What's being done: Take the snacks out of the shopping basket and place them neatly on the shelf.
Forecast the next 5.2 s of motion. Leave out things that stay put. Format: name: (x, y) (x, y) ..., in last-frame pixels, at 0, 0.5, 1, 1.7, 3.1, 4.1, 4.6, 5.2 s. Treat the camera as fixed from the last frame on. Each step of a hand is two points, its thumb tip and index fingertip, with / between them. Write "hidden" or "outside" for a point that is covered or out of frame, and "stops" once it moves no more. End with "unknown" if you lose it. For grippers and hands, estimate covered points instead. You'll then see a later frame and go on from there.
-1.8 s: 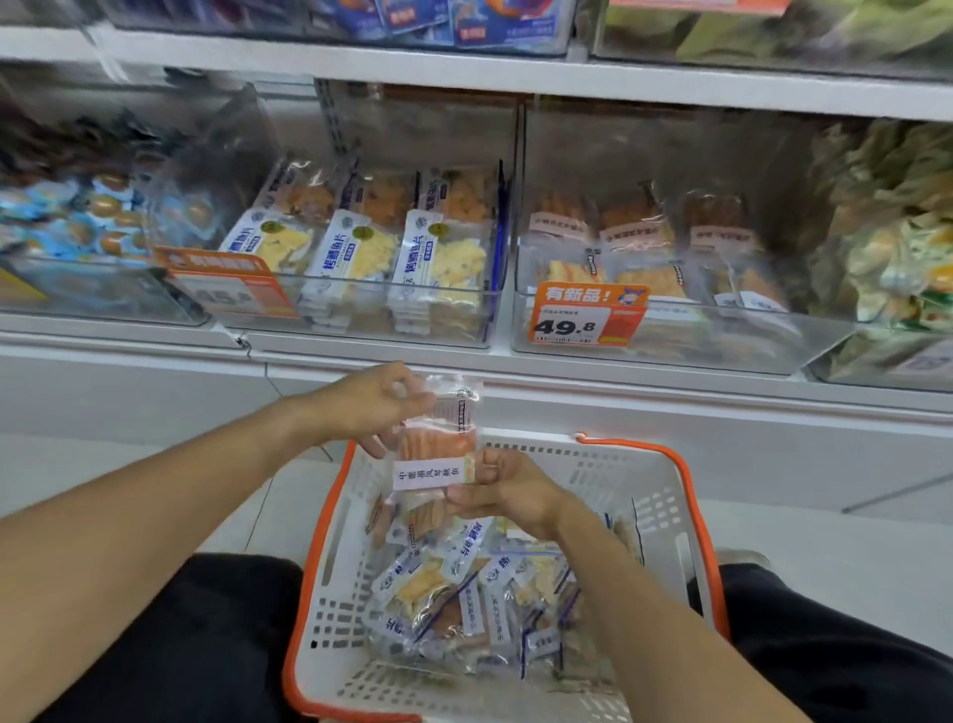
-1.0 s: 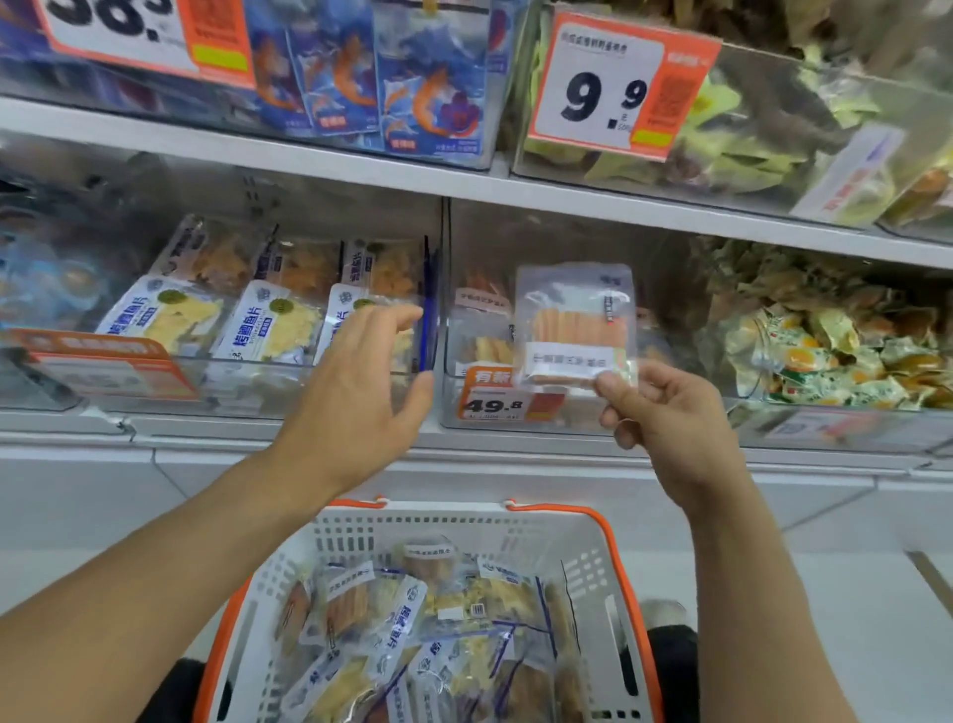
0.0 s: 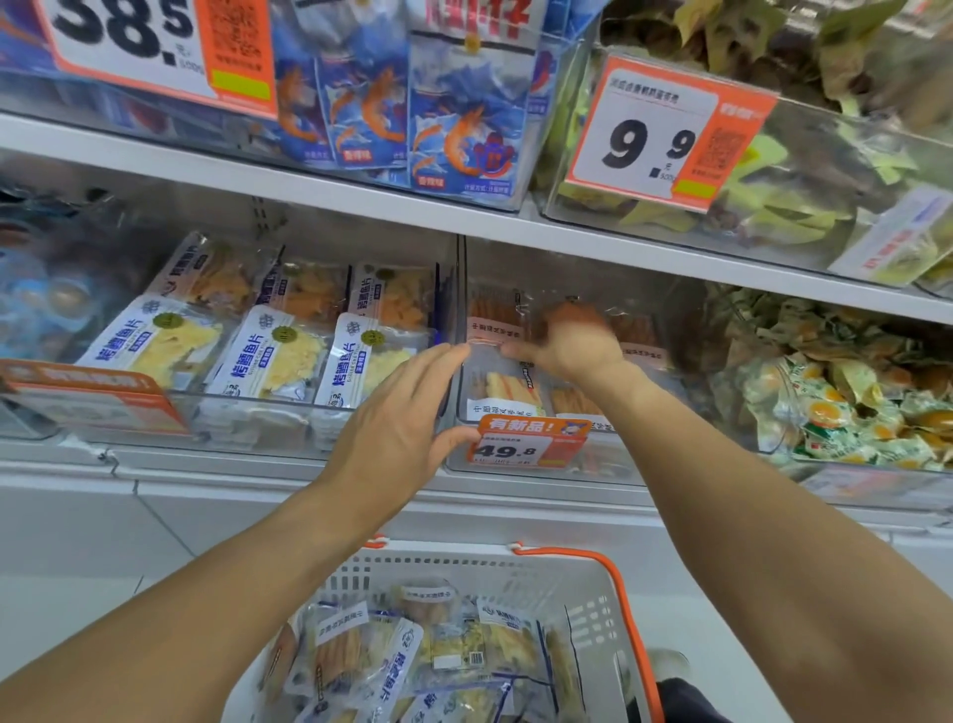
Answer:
blue-and-white packet of yellow fish slices: (390, 656) (390, 656) (390, 656) (416, 674) (331, 340) (157, 325) stops
left hand: (474, 434)/(459, 349) (423, 490)/(426, 474) outside/(328, 665) (320, 682)/(302, 637) (212, 377)/(170, 323) (103, 396)/(8, 310) outside/(309, 699) outside
right hand: (497, 347)/(537, 345) (515, 515)/(522, 526) outside/(430, 695) (436, 677)/(447, 684) (361, 382)/(381, 356) (240, 321)/(260, 332) outside outside

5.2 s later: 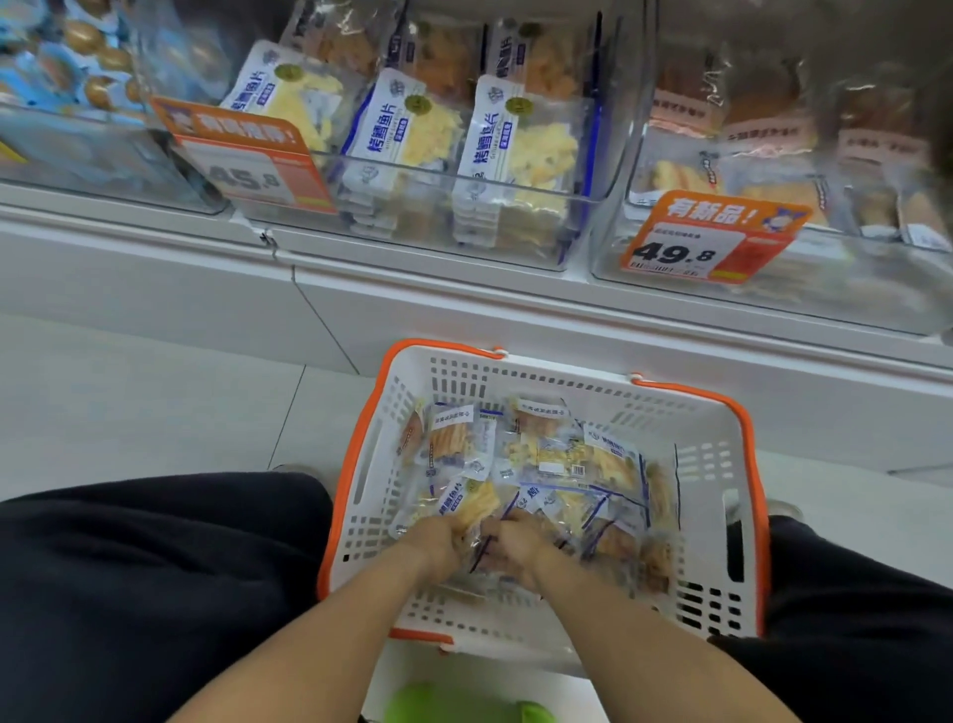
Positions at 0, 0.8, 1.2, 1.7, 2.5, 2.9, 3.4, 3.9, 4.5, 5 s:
blue-and-white packet of yellow fish slices: (465, 504) (432, 380) (472, 66) (429, 36) (433, 49) stops
clear packet of reddish-orange snack sticks: (493, 558) (493, 558) (493, 558) (493, 558) (493, 558) (493, 558) (485, 542) (479, 555) (458, 429) (457, 314)
left hand: (457, 548)/(468, 541) (420, 356)/(431, 355) (343, 124)/(331, 85) (340, 186)/(333, 150) (432, 287)/(434, 292) (449, 563)/(453, 541) (460, 552)/(453, 556) (444, 546)/(454, 550) (456, 373)/(459, 346) (423, 321)/(431, 330)
right hand: (482, 537)/(482, 532) (458, 421)/(459, 396) (493, 188)/(515, 166) (429, 71)/(479, 61) (477, 277)/(488, 269) (510, 572)/(521, 557) (480, 550)/(507, 554) (492, 567)/(493, 573) (467, 454)/(469, 443) (487, 373)/(504, 349)

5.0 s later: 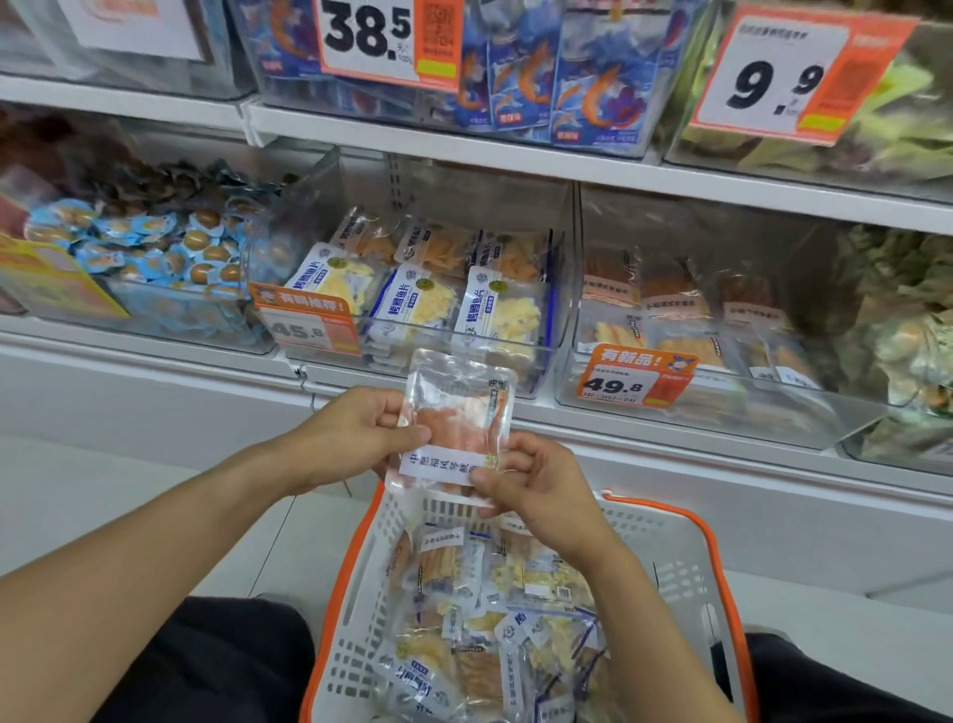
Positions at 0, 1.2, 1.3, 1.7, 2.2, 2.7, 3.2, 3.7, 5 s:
clear packet of reddish-orange snack sticks: (454, 426) (698, 343) stops
clear packet of orange snack sticks: (488, 677) (488, 677) (488, 677) (488, 677) (492, 669) (485, 670) (471, 551) (565, 416) (615, 323)
left hand: (427, 433)/(433, 440) (569, 405)/(591, 324) (569, 403)/(591, 325) (549, 431)/(559, 412) (466, 669)/(457, 685) (468, 680)/(469, 681) (487, 499)/(486, 509) (530, 414)/(525, 406) (593, 387)/(595, 320)
right hand: (476, 475)/(489, 456) (724, 358)/(735, 352) (726, 353)/(738, 380) (665, 393)/(674, 405) (504, 707)/(523, 710) (498, 692)/(508, 702) (461, 587)/(487, 584) (548, 467)/(564, 472) (657, 297)/(649, 350)

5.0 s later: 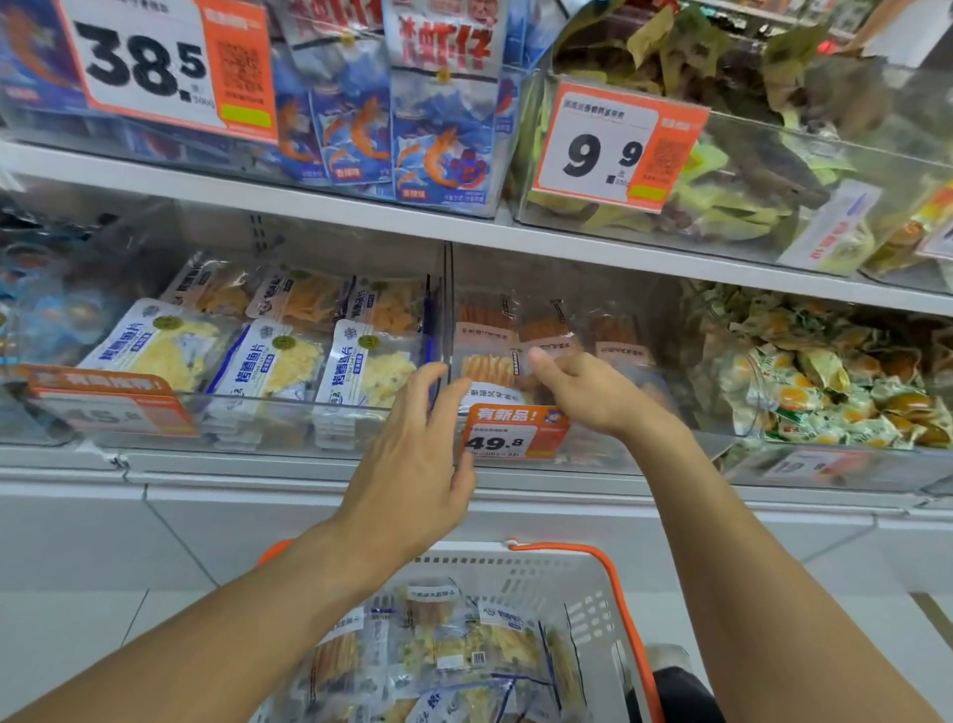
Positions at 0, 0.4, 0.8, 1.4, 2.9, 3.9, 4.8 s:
blue-and-white packet of golden fish slices: (508, 635) (508, 635) (508, 635) (507, 629) (375, 584) (257, 301) (265, 356)
left hand: (472, 451)/(468, 380) (448, 445)/(455, 400) (380, 710)/(381, 703) outside/(384, 685) (377, 558)/(391, 545) (223, 294)/(199, 231) (292, 378)/(287, 373)
right hand: (529, 348)/(529, 399) (624, 331)/(598, 371) (487, 704)/(485, 679) (490, 678)/(494, 648) (420, 586)/(433, 573) (333, 428)/(335, 408) (387, 431)/(376, 426)

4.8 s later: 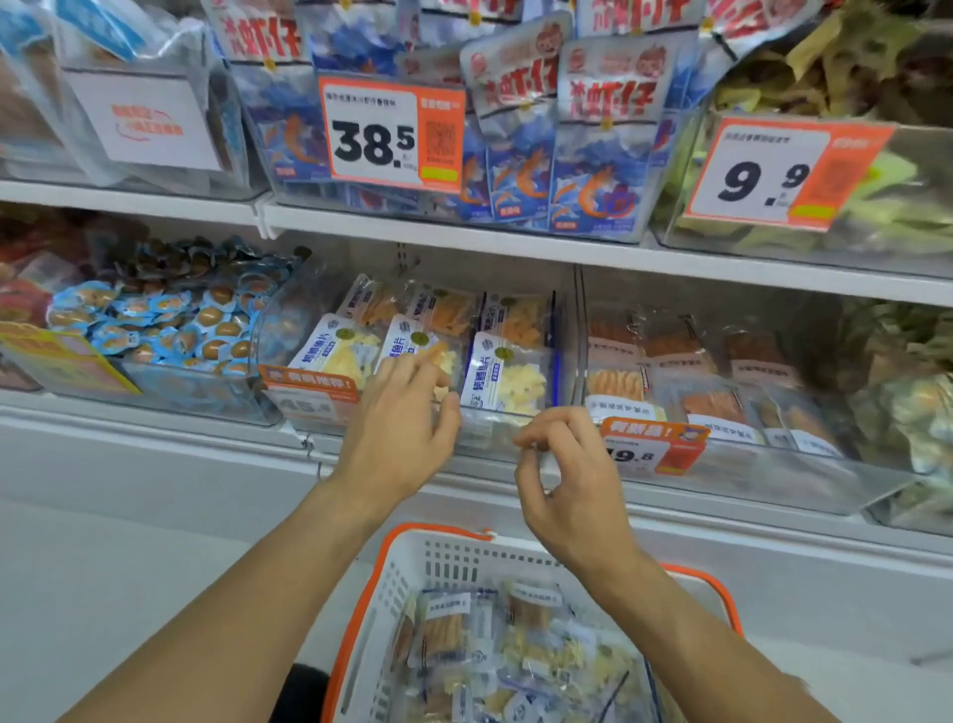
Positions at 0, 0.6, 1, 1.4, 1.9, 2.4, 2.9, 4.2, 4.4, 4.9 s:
clear packet of orange snack sticks: (447, 626) (447, 626) (459, 639) (496, 702) (568, 661) (652, 540) (702, 447) (620, 332) (615, 331) (615, 348)
left hand: (450, 392)/(443, 387) (453, 713)/(445, 647) (480, 687)/(472, 645) (493, 712)/(493, 685) (548, 651)/(554, 613) (615, 531)/(609, 535) (666, 476)/(662, 430) (616, 450)/(616, 390) (615, 449)/(612, 391) (593, 456)/(602, 443)
right hand: (528, 444)/(520, 438) outside (478, 674)/(495, 670) outside (575, 629)/(577, 621) (672, 545)/(657, 524) (718, 490)/(702, 455) (611, 366)/(636, 352) (625, 360)/(647, 336) (750, 466)/(751, 464)

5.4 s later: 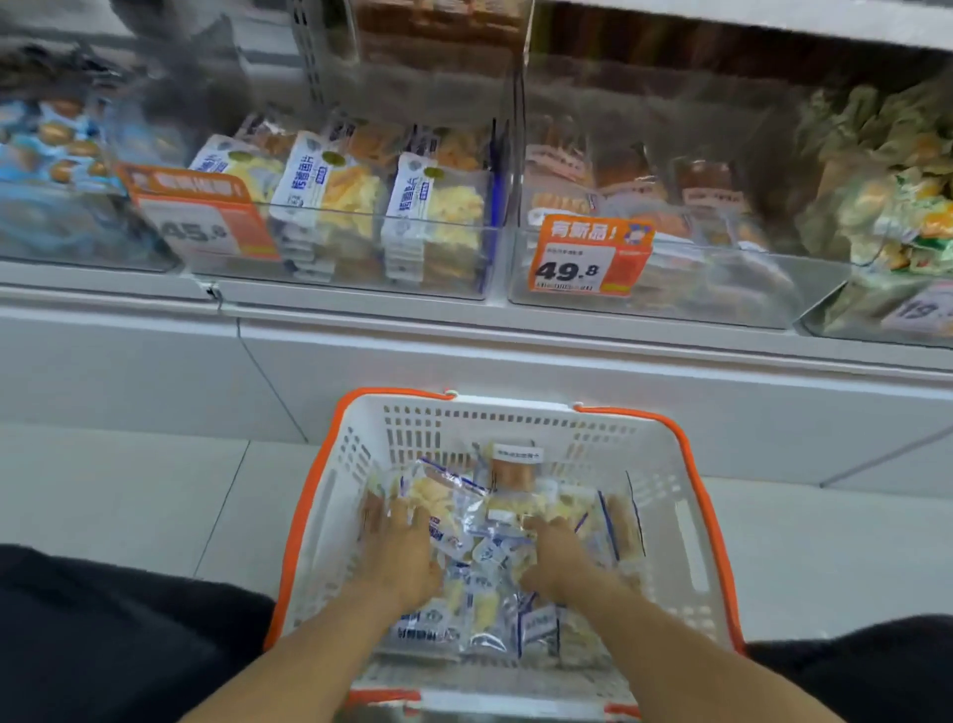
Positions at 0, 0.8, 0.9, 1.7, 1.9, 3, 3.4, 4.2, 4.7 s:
blue-and-white packet of yellow fish slices: (517, 511) (517, 494) (542, 495) (501, 373) (495, 350) (345, 111) (295, 115) (273, 126) (273, 126)
left hand: (439, 552)/(428, 503) (478, 516)/(470, 524) (503, 473)/(498, 496) (482, 374)/(446, 305) (473, 349)/(445, 282) (255, 239)/(228, 181) (237, 226)/(221, 203) (224, 183)/(197, 140) (395, 501)/(403, 500)
right hand: (526, 576)/(529, 517) (542, 510)/(543, 506) (559, 485)/(563, 483) (521, 452)/(534, 407) (489, 435)/(511, 375) (361, 151)/(377, 94) (277, 136)/(311, 103) (316, 140)/(308, 127) (482, 476)/(480, 478)

